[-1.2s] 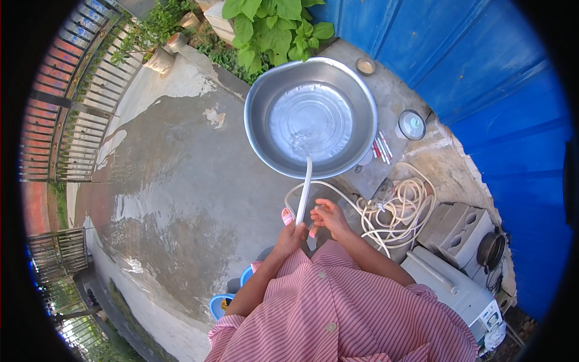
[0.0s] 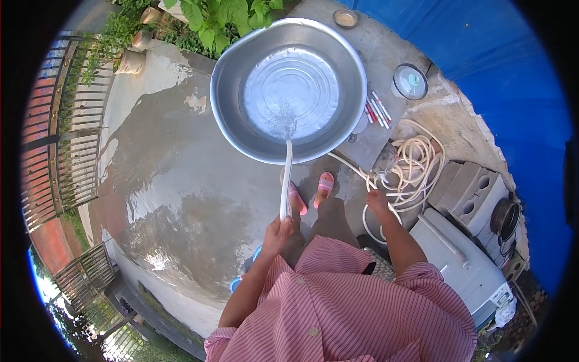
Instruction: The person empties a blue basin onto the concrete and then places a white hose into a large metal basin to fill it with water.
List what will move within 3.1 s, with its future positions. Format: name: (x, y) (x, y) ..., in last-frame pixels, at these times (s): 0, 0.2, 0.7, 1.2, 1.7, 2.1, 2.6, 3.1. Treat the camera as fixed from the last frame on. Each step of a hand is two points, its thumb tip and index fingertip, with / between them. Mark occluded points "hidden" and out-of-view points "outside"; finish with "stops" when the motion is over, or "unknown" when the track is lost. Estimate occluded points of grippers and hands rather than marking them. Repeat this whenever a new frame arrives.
white hose: (286, 186) (278, 190) (281, 191) (282, 192) (329, 196) (394, 192) (421, 167) (381, 167)
left hand: (288, 219)/(293, 223) (282, 222)/(287, 226) (284, 226)/(288, 230) (289, 224)/(294, 229) (335, 233)/(336, 230) (329, 231)/(331, 218) (299, 228)/(299, 220) (291, 230)/(291, 222)
right hand: (366, 194)/(367, 194) (373, 190)/(378, 189) (375, 182)/(382, 184) (321, 215)/(325, 203) (311, 242)/(318, 224) (376, 208)/(373, 209) (405, 172)/(402, 175) (366, 182)/(366, 184)

